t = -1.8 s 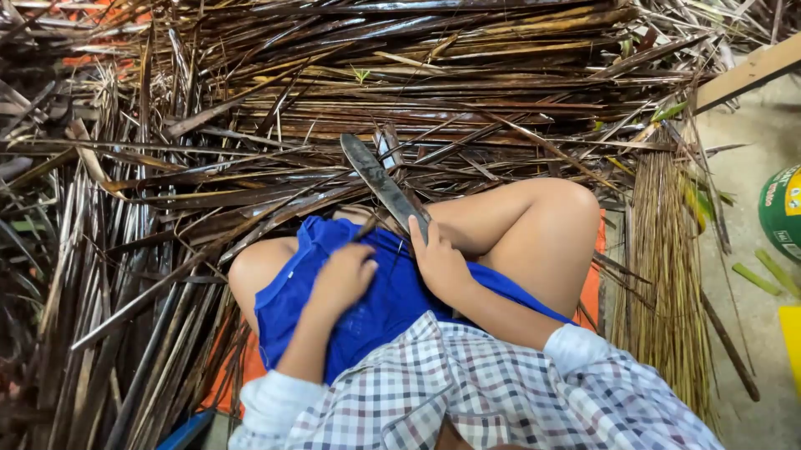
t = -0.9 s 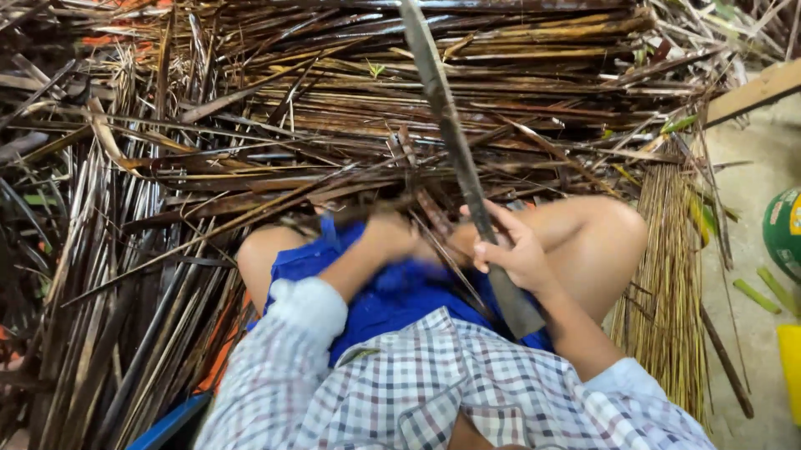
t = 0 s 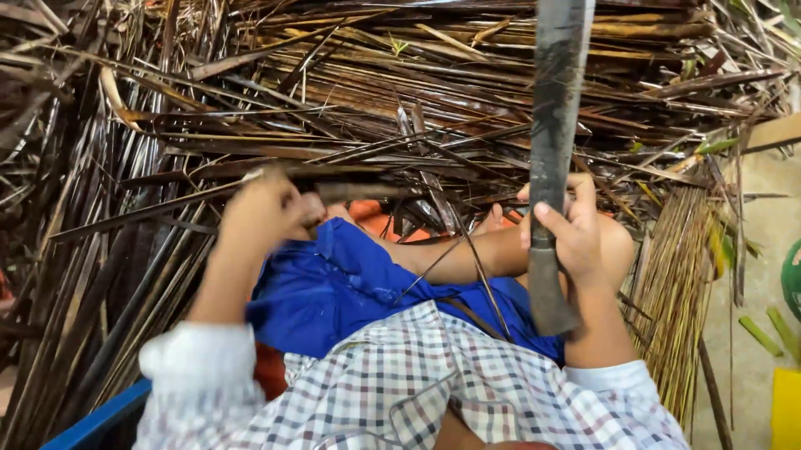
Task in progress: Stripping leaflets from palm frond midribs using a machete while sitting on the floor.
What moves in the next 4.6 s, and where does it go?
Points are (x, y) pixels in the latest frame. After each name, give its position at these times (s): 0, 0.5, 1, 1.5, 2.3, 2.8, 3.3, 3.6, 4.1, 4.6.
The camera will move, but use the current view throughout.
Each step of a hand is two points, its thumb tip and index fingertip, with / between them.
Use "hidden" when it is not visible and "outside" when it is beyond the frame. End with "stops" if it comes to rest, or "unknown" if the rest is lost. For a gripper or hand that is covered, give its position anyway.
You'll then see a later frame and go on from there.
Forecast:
machete: (551, 144) (509, 128) (519, 120) (523, 138) (542, 127) (572, 120) (558, 118) (522, 116) (446, 166) (417, 176)
blue shirt used as a cloth: (350, 281) (353, 274) (363, 251) stops
brown palm leaflet with midrib: hidden hidden hidden hidden hidden (461, 86) (429, 102) (417, 111) (414, 115) (459, 83)
bunch of palm leaf scraps: (300, 188) (278, 193) (278, 193) (278, 193) (278, 193) (278, 193) hidden hidden hidden hidden
left hand: (319, 203)/(298, 208) (337, 230)/(334, 227) (317, 217)/(310, 222) (384, 243)/(372, 223) (470, 103)/(465, 117) (448, 83)/(451, 87) (410, 24)/(412, 2) (404, 102)/(415, 111) (412, 201)/(420, 191) (417, 168)/(425, 161)
right hand: (538, 205)/(558, 183) (499, 156)/(517, 135) (510, 145)/(527, 133) (518, 153)/(530, 124) (533, 131)/(546, 111) (565, 124)/(578, 111) (556, 125)/(564, 116) (516, 137)/(525, 128) (448, 184)/(452, 168) (431, 195)/(426, 188)

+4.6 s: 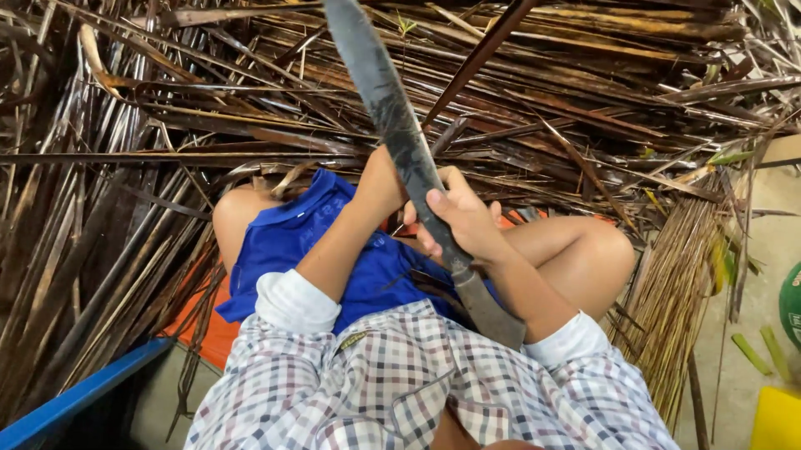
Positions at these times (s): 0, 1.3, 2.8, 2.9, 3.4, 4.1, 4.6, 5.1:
machete: (417, 169) (425, 174) (431, 178) (432, 179) (438, 180) (446, 177) (506, 158) (539, 121)
brown palm leaflet with midrib: (469, 69) (484, 92) (503, 100) (503, 100) (497, 103) (489, 110) (492, 125) (482, 115)
left hand: (418, 158)/(427, 151) (412, 172)/(422, 177) (427, 167)/(438, 167) (424, 168)/(436, 169) (421, 177)/(438, 170) (423, 182)/(427, 188) (381, 196)/(372, 213) (290, 175)/(291, 174)
right hand: (430, 191)/(425, 182) (442, 204)/(430, 198) (445, 200)/(454, 146) (444, 200)/(453, 147) (448, 199)/(456, 146) (454, 187)/(453, 144) (505, 143)/(510, 109) (540, 122)/(547, 94)

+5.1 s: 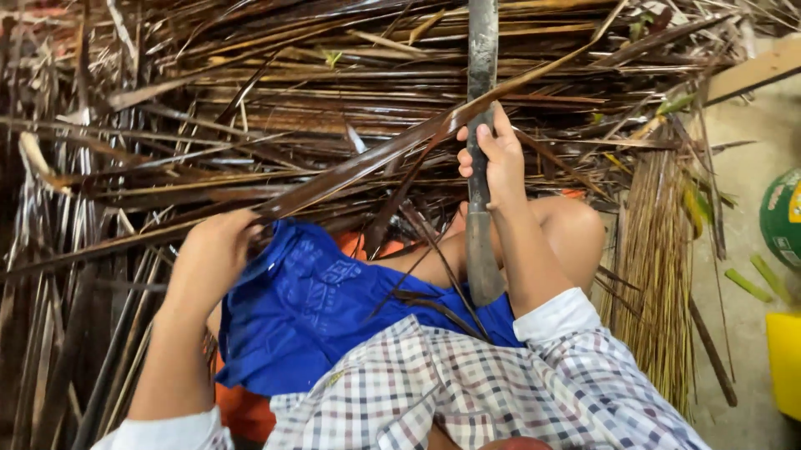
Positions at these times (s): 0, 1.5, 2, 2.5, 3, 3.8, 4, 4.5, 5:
machete: (481, 125) (557, 105) (430, 149) (414, 171) (409, 169) (417, 169) (442, 158) (454, 151) (482, 139)
brown palm leaflet with midrib: (425, 131) hidden (373, 87) (520, 88) (553, 114) (546, 117) (537, 104) (486, 118) (420, 140)
right hand: (480, 127)/(482, 97) (555, 105)/(579, 81) (450, 206)/(459, 134) (437, 218)/(436, 152) (436, 215)/(426, 158) (435, 208)/(425, 154) (452, 186)/(441, 143) (456, 165)/(449, 126) (481, 139)/(480, 108)

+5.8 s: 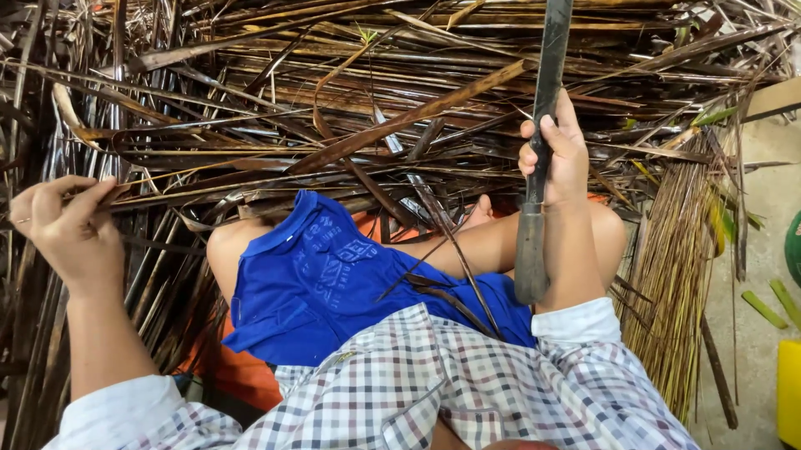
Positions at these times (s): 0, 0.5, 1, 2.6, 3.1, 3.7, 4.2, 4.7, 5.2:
machete: (543, 125) (544, 133) (543, 134) (549, 134) (562, 132) (541, 129) (475, 132) (484, 126) (490, 130)
brown palm leaflet with midrib: (338, 140) (329, 142) (320, 138) hidden hidden hidden (411, 41) (317, 92) (294, 129)
left hand: (99, 185)/(115, 178) (100, 183)/(113, 182) (73, 184)/(85, 183) unknown
right hand: (542, 119)/(551, 85) (545, 127)/(557, 85) (543, 131)/(555, 84) (550, 126)/(569, 81) (561, 121)/(588, 78) (541, 125)/(558, 87) (476, 158)/(469, 136) (479, 152)/(469, 142) (487, 149)/(476, 133)

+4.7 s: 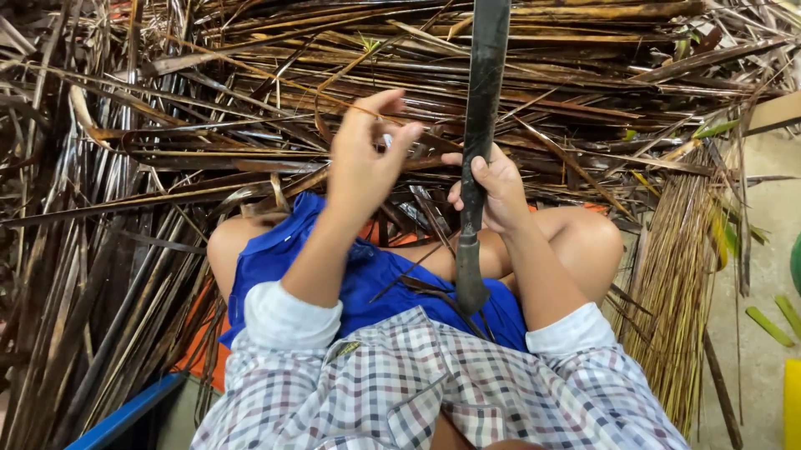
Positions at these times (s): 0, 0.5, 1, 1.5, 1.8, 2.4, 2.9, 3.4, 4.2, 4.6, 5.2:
machete: (479, 131) (485, 135) (435, 144) (417, 152) (462, 144) (368, 179) (412, 161) (445, 158) (388, 174) (454, 156) (425, 225)
brown palm leaflet with midrib: (313, 94) (291, 130) (407, 144) (395, 159) (353, 180) (332, 202) (343, 187) (330, 192) (329, 195) (297, 198) (274, 214)
left hand: (419, 129)/(402, 101) (374, 140)/(378, 144) (403, 151)/(417, 147) (395, 163)/(407, 159) (353, 180)/(362, 178) (355, 185)/(368, 184) (356, 184)/(368, 183) (345, 184)/(355, 183) (342, 185)/(349, 186) (310, 192)/(318, 190) (370, 208)/(373, 210)
right hand: (474, 157)/(465, 147) (482, 154)/(472, 138) (446, 192)/(436, 176) (430, 201)/(414, 181) (465, 173)/(457, 164) (398, 223)/(384, 211) (428, 197)/(417, 187) (450, 189)/(443, 180) (412, 216)/(399, 199) (453, 175)/(449, 165) (418, 200)/(418, 186)

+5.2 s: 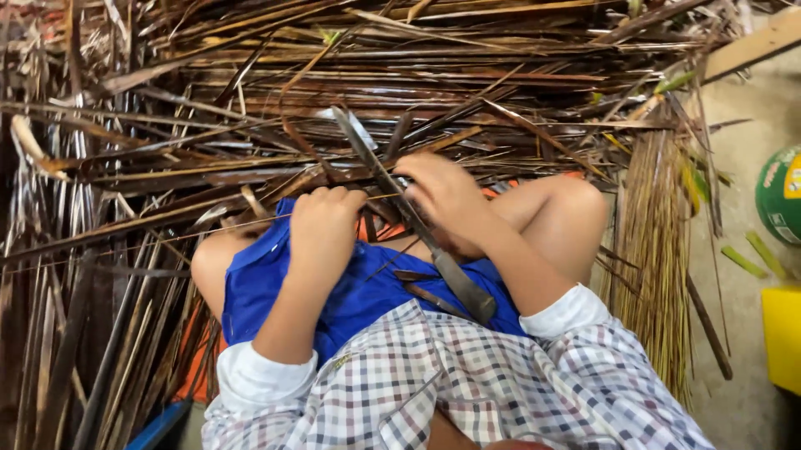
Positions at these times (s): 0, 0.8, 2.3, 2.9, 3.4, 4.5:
brown palm leaflet with midrib: (257, 222) (581, 206) hidden hidden hidden hidden
brown palm leaflet with midrib: hidden hidden hidden hidden (348, 119) (286, 31)
left hand: (354, 202)/(358, 204) (240, 176)/(259, 179) (299, 175)/(316, 173) (310, 164)/(288, 132) (309, 166)/(298, 130) (366, 150)/(338, 107)
right hand: (402, 188)/(400, 174) (701, 295)/(691, 286) (455, 59)/(449, 42) (452, 96)/(452, 92) (435, 113)/(433, 99) (458, 64)/(457, 62)

